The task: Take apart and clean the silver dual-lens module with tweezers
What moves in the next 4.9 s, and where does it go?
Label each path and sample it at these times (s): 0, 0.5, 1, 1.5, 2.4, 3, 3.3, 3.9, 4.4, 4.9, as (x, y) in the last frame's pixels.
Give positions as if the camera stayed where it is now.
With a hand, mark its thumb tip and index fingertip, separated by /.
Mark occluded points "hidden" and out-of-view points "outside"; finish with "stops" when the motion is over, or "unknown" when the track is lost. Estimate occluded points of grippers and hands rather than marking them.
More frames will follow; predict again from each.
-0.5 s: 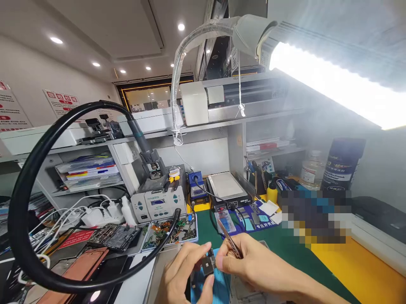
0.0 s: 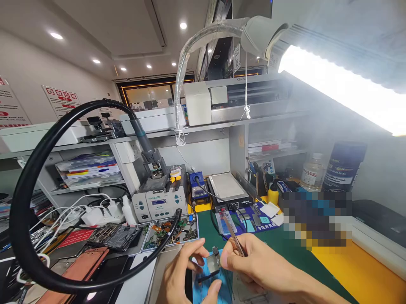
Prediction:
silver dual-lens camera module: (213, 264) (212, 267) (214, 268) (215, 266) (220, 270) (219, 273) (213, 270) (214, 279) (216, 285) (217, 292)
metal tweezers: (237, 241) (237, 239) (236, 243) (238, 249) (232, 245) (230, 251) (239, 249) (235, 244) (233, 248) (234, 250)
left hand: (206, 277)/(204, 243) (203, 271)/(211, 260) (204, 274)/(212, 262) (207, 274)/(212, 261) (203, 273)/(215, 269) (205, 276)/(215, 279) (204, 264)/(207, 278) (209, 267)/(208, 283) (212, 273)/(209, 286) (214, 278)/(209, 290)
right hand: (220, 262)/(233, 270) (218, 248)/(232, 262) (220, 266)/(224, 263) (224, 270)/(232, 273) (227, 270)/(240, 270) (227, 263)/(234, 283) (224, 258)/(227, 263) (218, 271)/(227, 271) (222, 281)/(234, 278) (222, 278)/(231, 279)

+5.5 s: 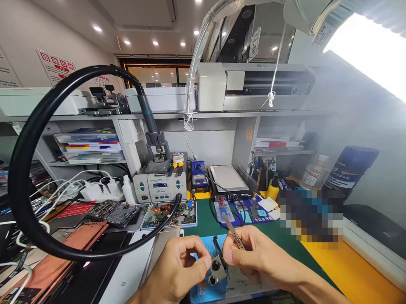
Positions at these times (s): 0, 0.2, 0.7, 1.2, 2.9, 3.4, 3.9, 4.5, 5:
silver dual-lens camera module: (215, 271) (215, 272) (214, 270) (213, 269) (220, 254) (222, 258) (216, 269) (213, 263) (213, 265)
metal tweezers: (237, 240) (236, 241) (234, 241) (231, 242) (230, 244) (232, 245) (233, 241) (232, 238) (230, 241)
right hand: (224, 259)/(234, 262) (223, 263)/(234, 263) (222, 261)/(233, 263) (221, 258)/(235, 262) (226, 276)/(226, 270) (228, 281)/(229, 272) (221, 261)/(224, 266) (220, 257)/(227, 264) (220, 256)/(233, 261)

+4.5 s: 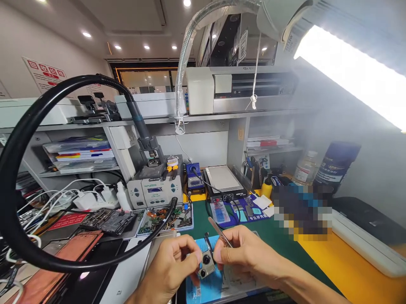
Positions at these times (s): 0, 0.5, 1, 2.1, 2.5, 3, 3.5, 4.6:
silver dual-lens camera module: (206, 264) (205, 266) (207, 271) (207, 271) (208, 252) (207, 256) (207, 255) (198, 234)
metal tweezers: (224, 238) (221, 241) (224, 240) (223, 237) (234, 239) (226, 233) (227, 234) (237, 221)
left hand: (207, 252)/(202, 267) (207, 251)/(202, 267) (208, 259)/(200, 267) (207, 256)/(201, 268) (202, 243)/(207, 253) (200, 247)/(205, 270) (199, 252)/(203, 276) (196, 226)/(194, 250)
right hand: (212, 258)/(219, 264) (211, 257)/(225, 261) (211, 257)/(219, 260) (213, 258)/(224, 262) (214, 244)/(223, 253) (210, 249)/(219, 254) (210, 249)/(219, 254) (231, 226)/(224, 239)

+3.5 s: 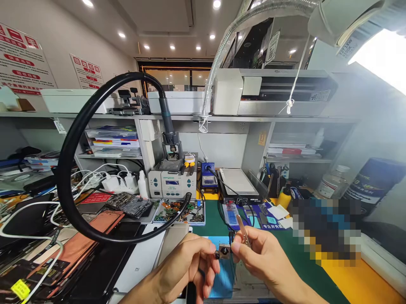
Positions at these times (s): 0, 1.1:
silver dual-lens camera module: (223, 252) (215, 230)
metal tweezers: (245, 236) (256, 225)
left hand: (216, 247)/(218, 271) (214, 222)/(210, 245)
right hand: (227, 246)/(235, 253) (249, 228)/(240, 240)

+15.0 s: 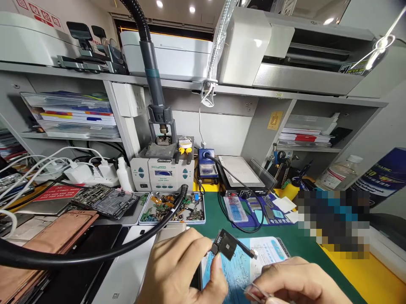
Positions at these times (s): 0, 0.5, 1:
silver dual-lens camera module: (226, 245) (228, 249) (230, 257)
left hand: (208, 252)/(214, 257) (209, 254)/(214, 269) (212, 260)/(212, 280)

